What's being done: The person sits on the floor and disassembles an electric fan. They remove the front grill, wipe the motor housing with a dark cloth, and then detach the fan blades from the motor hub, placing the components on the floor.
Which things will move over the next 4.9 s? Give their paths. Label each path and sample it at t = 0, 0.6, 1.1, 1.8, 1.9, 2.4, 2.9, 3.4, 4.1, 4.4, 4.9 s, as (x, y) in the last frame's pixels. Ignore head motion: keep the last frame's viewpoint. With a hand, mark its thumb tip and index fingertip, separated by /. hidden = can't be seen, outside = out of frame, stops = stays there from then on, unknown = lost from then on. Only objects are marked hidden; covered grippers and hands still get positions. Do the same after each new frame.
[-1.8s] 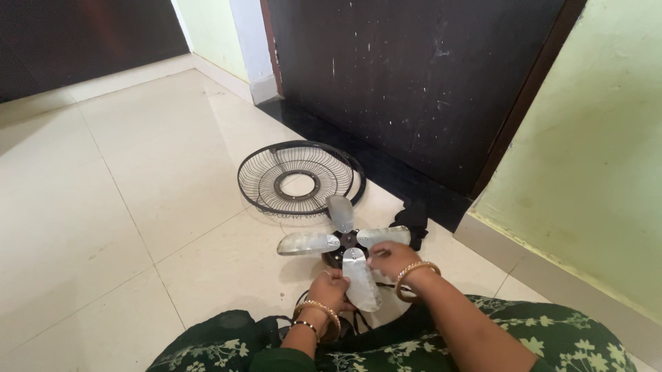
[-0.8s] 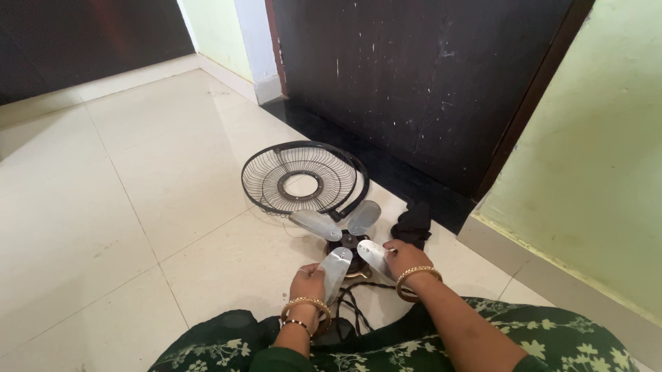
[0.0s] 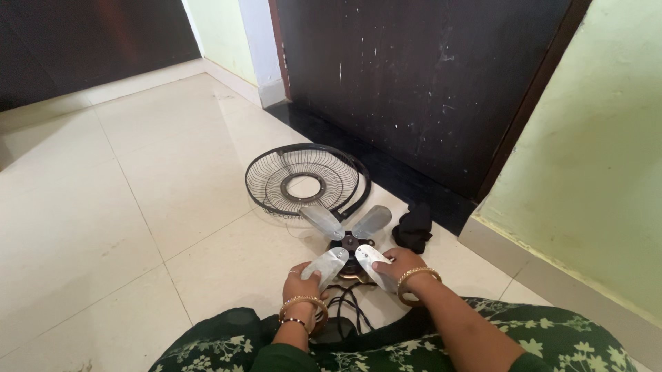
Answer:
left hand: (318, 271)/(311, 265) (317, 271)/(310, 263) (317, 274)/(311, 266) (321, 275)/(314, 269) (318, 273)/(312, 267) (317, 276)/(293, 270) (342, 276)/(337, 275) (344, 287)/(342, 279) stops
right hand: (374, 266)/(385, 258) (376, 264)/(384, 258) (368, 258)/(377, 256) (375, 256)/(376, 253) (373, 258)/(376, 254) (371, 262)/(372, 259) (362, 273)/(359, 270) (397, 246)/(401, 230) (412, 250)/(404, 234) (406, 256)/(404, 235) (404, 259)/(404, 236)

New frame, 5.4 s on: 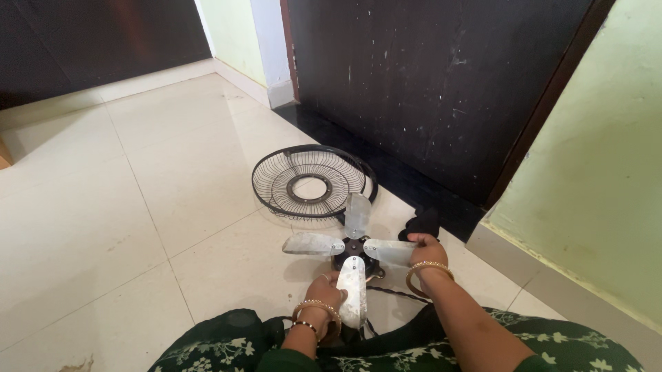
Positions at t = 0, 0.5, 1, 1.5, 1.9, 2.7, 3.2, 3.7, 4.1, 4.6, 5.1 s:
left hand: (347, 293)/(343, 276) (343, 292)/(343, 277) (337, 285)/(334, 271) (333, 283)/(330, 266) (325, 278)/(322, 264) (357, 280)/(353, 279) (360, 286)/(353, 286) (357, 287)/(352, 286) (342, 279)/(341, 281) (336, 275)/(333, 276) (337, 278)/(329, 272)
right hand: (415, 257)/(410, 238) (410, 259)/(410, 239) (418, 250)/(411, 244) (388, 252)/(392, 250) (384, 257)/(385, 257) (382, 268)/(378, 269) (383, 260)/(383, 262) (403, 239)/(405, 238) (405, 247)/(402, 244) (412, 239)/(413, 235) (417, 241)/(409, 239)

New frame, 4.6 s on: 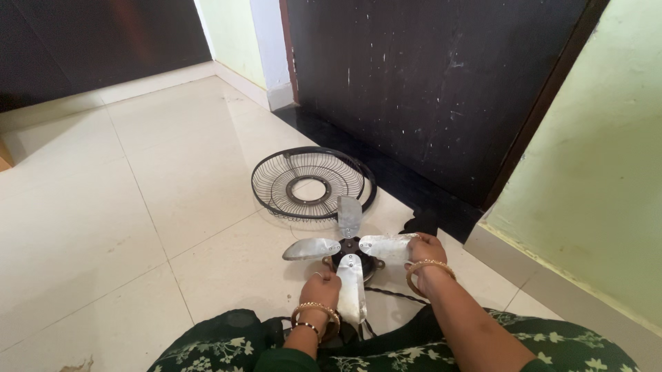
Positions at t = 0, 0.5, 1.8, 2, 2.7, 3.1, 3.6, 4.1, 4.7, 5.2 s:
right hand: (412, 241)/(413, 237) (416, 243)/(409, 242) (414, 242)/(411, 237) (415, 242)/(411, 239) (414, 242)/(410, 239) (415, 243)/(412, 240) (415, 243)/(411, 241) (413, 243)/(412, 239) (410, 251)/(413, 238) (387, 251)/(394, 245)

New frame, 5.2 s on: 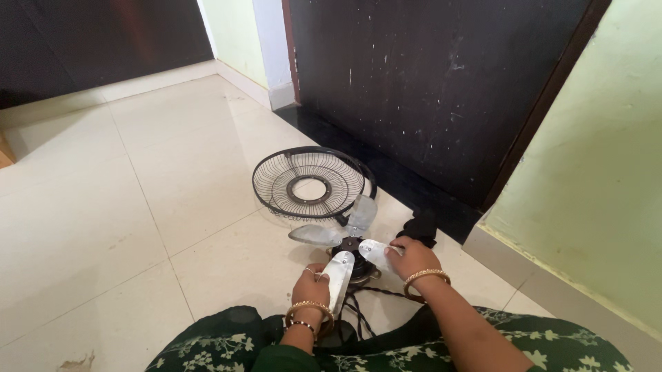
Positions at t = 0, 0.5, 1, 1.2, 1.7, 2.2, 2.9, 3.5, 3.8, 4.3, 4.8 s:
left hand: (326, 275)/(324, 268) (326, 276)/(316, 261) (325, 279)/(311, 266) (324, 277)/(311, 264) (336, 266)/(330, 259) (359, 282)/(352, 277) (348, 284)/(350, 278) (341, 280)/(342, 276) (337, 277)/(338, 269) (333, 274)/(335, 264) (336, 273)/(330, 262)
right hand: (386, 250)/(393, 245) (388, 253)/(391, 259) (386, 253)/(388, 257) (383, 256)/(387, 257) (383, 261)/(382, 264) (374, 272)/(373, 272) (403, 240)/(400, 242) (400, 247)/(394, 251) (399, 250)/(394, 253) (397, 250)/(395, 250) (400, 249)/(404, 244)

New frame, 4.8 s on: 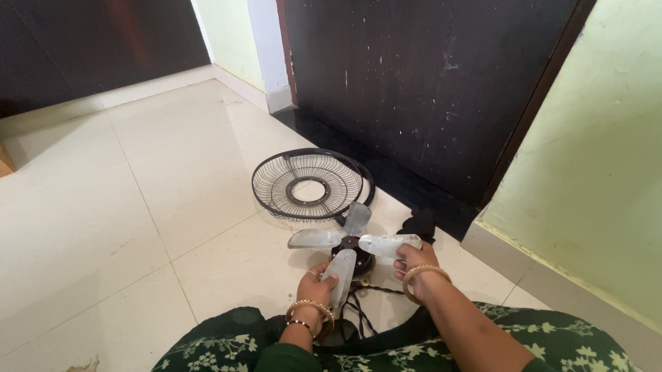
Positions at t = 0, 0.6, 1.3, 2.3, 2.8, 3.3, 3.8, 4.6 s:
left hand: (336, 276)/(330, 265) (334, 275)/(328, 264) (333, 275)/(328, 263) (321, 270)/(288, 268) (360, 282)/(360, 283) (350, 281)/(353, 279) (346, 281)/(350, 278) (337, 278)/(343, 272)
right hand: (399, 251)/(403, 245) (400, 247)/(407, 246) (402, 247)/(408, 245) (381, 276)/(378, 273) (368, 288)/(366, 278) (399, 254)/(398, 262) (410, 253)/(410, 252) (410, 258)/(407, 259)

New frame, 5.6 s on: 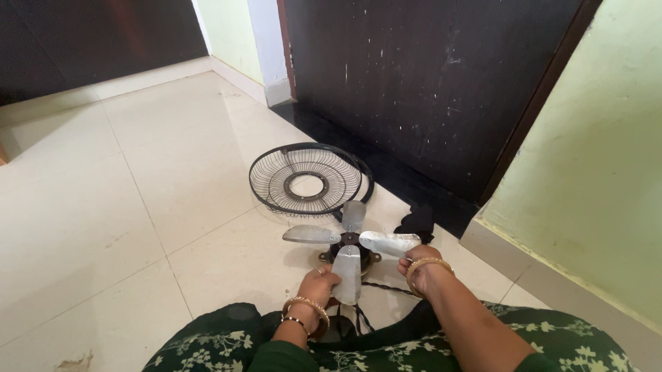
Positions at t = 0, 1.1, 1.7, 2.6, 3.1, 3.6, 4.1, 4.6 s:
silver four-blade fan propeller: (350, 238) (351, 235) (350, 223) (318, 207) (285, 216) (299, 212) (305, 210) (305, 209)
left hand: (338, 276)/(344, 271) (340, 273)/(344, 267) (337, 265)/(343, 257) (298, 238)/(299, 232) (268, 249)/(268, 244) (281, 241)/(281, 236) (288, 236)/(280, 234) (292, 236)/(278, 234)
right hand: (409, 252)/(406, 254) (409, 251)/(408, 240) (407, 241)/(412, 229) (377, 225)/(378, 221) (346, 228)/(348, 217) (356, 226)/(361, 215) (362, 229)/(366, 221) (360, 229)/(365, 224)

